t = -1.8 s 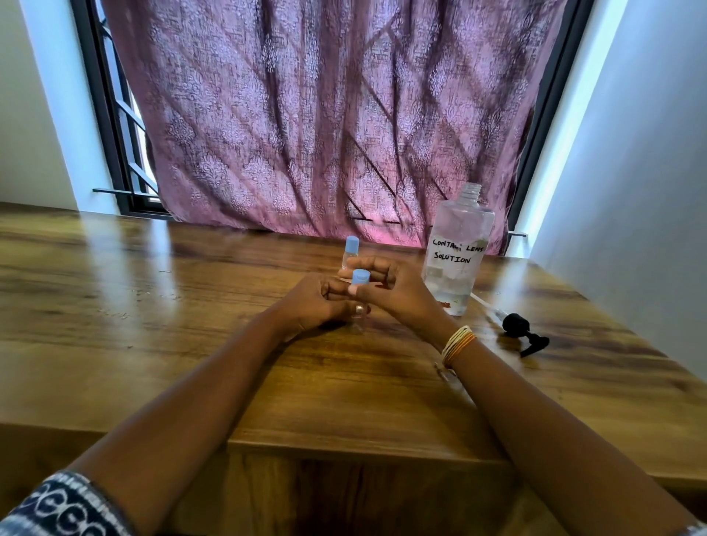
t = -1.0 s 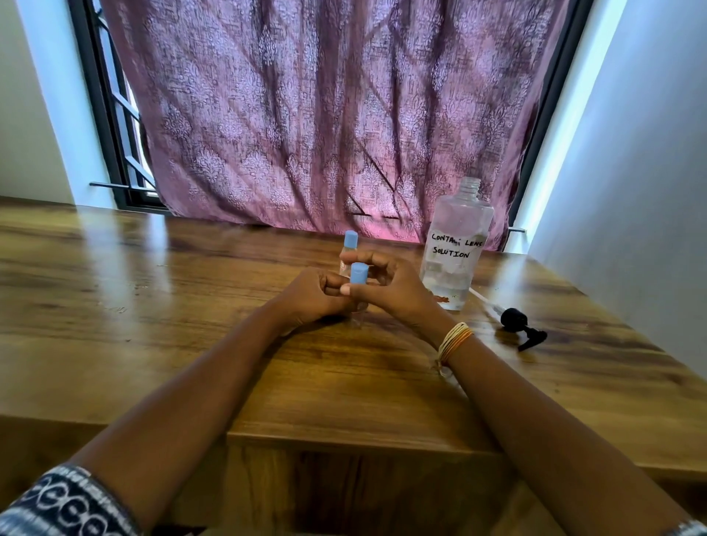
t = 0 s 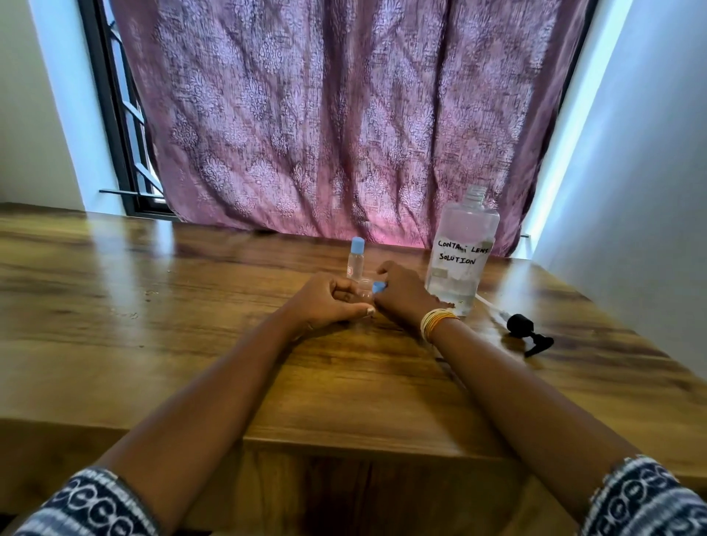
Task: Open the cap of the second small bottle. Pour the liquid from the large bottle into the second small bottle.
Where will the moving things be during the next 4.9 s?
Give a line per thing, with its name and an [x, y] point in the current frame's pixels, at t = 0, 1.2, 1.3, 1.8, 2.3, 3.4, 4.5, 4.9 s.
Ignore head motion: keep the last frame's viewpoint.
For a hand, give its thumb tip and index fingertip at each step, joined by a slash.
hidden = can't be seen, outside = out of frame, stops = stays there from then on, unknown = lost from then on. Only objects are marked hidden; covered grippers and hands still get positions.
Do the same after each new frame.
large contact lens solution bottle: [461, 254] [439, 255] [433, 256] [434, 264] [435, 262] [436, 256] stops
left hand: [369, 313]/[369, 301] [375, 309]/[379, 293] [372, 303]/[377, 288] [366, 292]/[368, 284] stops
right hand: [373, 295]/[378, 273] [402, 263]/[430, 222] [398, 273]/[419, 227] [399, 283]/[407, 241] [401, 280]/[404, 243] [401, 273]/[404, 238] stops

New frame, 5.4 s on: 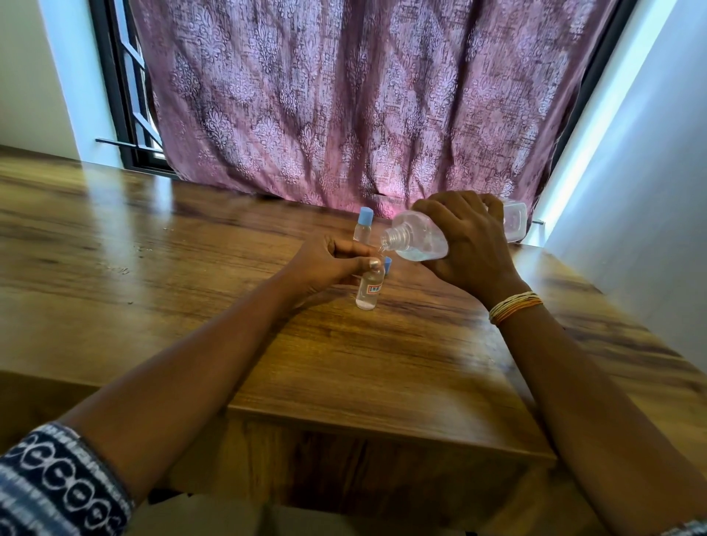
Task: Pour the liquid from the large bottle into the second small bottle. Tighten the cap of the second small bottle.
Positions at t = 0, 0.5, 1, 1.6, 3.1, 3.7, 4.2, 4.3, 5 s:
small blue cap: [387, 264] [387, 264] [387, 264] [387, 264] [387, 264] [407, 258] [380, 244] [378, 249] [377, 252]
large contact lens solution bottle: [454, 230] [453, 231] [449, 235] [466, 239] [468, 222] stops
left hand: [373, 264]/[380, 255] [374, 264]/[380, 255] [375, 263]/[381, 254] [374, 264]/[382, 253] [374, 290]/[373, 268] [375, 275]/[372, 261] [371, 274]/[375, 263] stops
right hand: [410, 248]/[420, 209] [410, 247]/[417, 210] [406, 255]/[415, 210] [441, 214]/[483, 188] [410, 268]/[410, 264] [401, 259]/[395, 239] [378, 250]/[387, 239] [379, 254]/[388, 242] [373, 253]/[375, 225]

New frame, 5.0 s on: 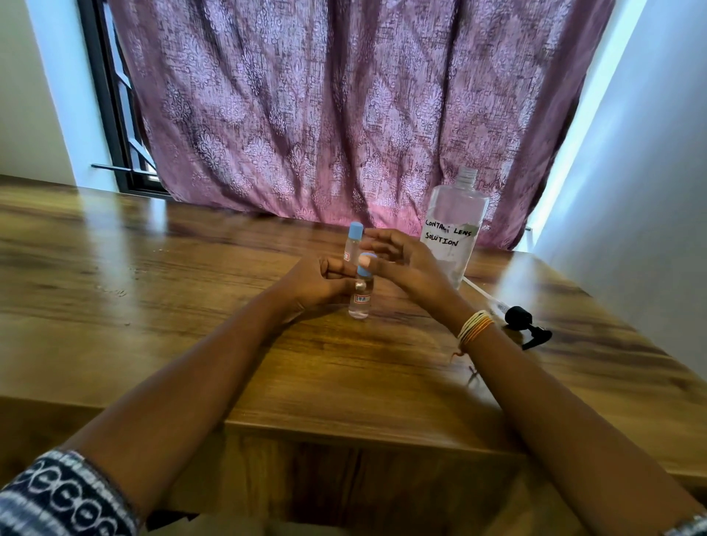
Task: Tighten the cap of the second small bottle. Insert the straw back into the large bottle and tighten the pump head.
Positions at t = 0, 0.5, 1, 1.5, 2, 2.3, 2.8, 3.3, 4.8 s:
small clear bottle: [361, 296] [361, 297] [362, 297] [363, 298] [363, 299] [350, 284] [326, 256] [328, 254] hidden
small blue cap: [366, 265] [367, 266] [368, 266] [367, 269] [368, 268] [355, 256] [329, 233] stops
large contact lens solution bottle: [452, 232] [452, 232] [452, 232] [452, 232] [452, 232] [452, 232] [452, 232] [452, 232] [427, 248]
black pump head with straw: [517, 317] [517, 317] [517, 317] [517, 317] [517, 317] [517, 317] [517, 317] [517, 317] [563, 162]
left hand: [362, 288]/[369, 278] [363, 289]/[370, 277] [364, 290]/[372, 277] [363, 291]/[369, 278] [363, 291]/[366, 276] [351, 271]/[353, 261] [308, 273]/[307, 271] [362, 297]/[361, 301] [459, 219]/[437, 203]
right hand: [363, 267]/[364, 240] [370, 276]/[366, 236] [364, 277]/[368, 238] [374, 275]/[364, 247] [361, 305]/[359, 266] [344, 304]/[351, 280] [322, 276]/[329, 260] [386, 302]/[381, 300] [541, 165]/[564, 158]

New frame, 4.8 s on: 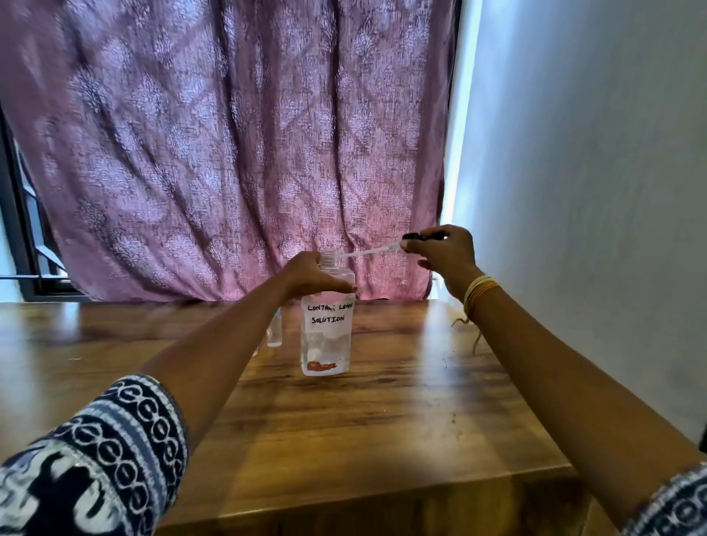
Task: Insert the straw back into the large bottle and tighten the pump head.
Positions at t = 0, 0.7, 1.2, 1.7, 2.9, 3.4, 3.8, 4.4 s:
large contact lens solution bottle: [327, 318] [315, 330] stops
black pump head with straw: [410, 241] [384, 110] [352, 94] [317, 221] [315, 251] [315, 251] [318, 253] [318, 256]
left hand: [352, 289]/[336, 276] [339, 283]/[327, 281] [341, 285]/[331, 284] [340, 285]/[330, 282] [330, 288]/[327, 279] [336, 287]/[328, 277] stops
right hand: [401, 242]/[417, 235] [373, 115]/[387, 105] [337, 110]/[351, 98] [314, 231]/[317, 222] [295, 263]/[320, 253] [315, 251]/[310, 240] [302, 258]/[322, 251] [306, 266]/[312, 244]

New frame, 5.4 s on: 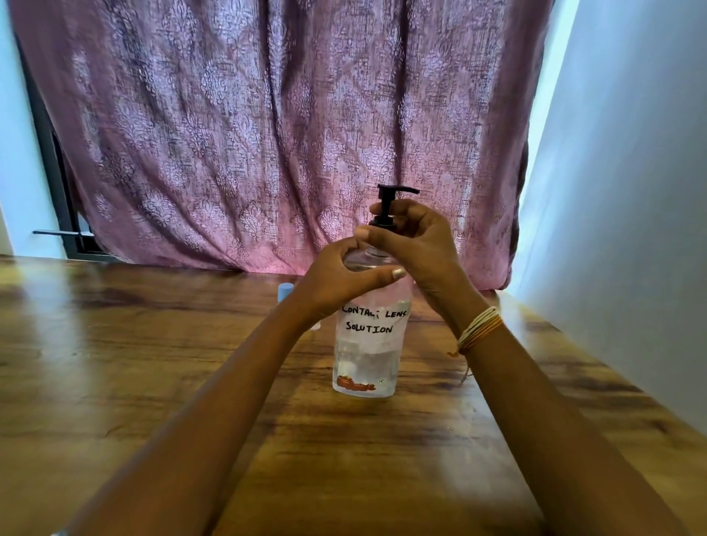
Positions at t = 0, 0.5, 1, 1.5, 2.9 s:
large contact lens solution bottle: [371, 325] [373, 325] [373, 325] [376, 327] [369, 284]
left hand: [397, 272]/[387, 255] [399, 272]/[392, 254] [399, 275]/[389, 257] [403, 276]/[395, 252] [362, 344]/[354, 317]
right hand: [364, 234]/[371, 211] [365, 240]/[372, 218] [371, 242]/[372, 221] [381, 241]/[373, 222] [362, 327]/[377, 307]

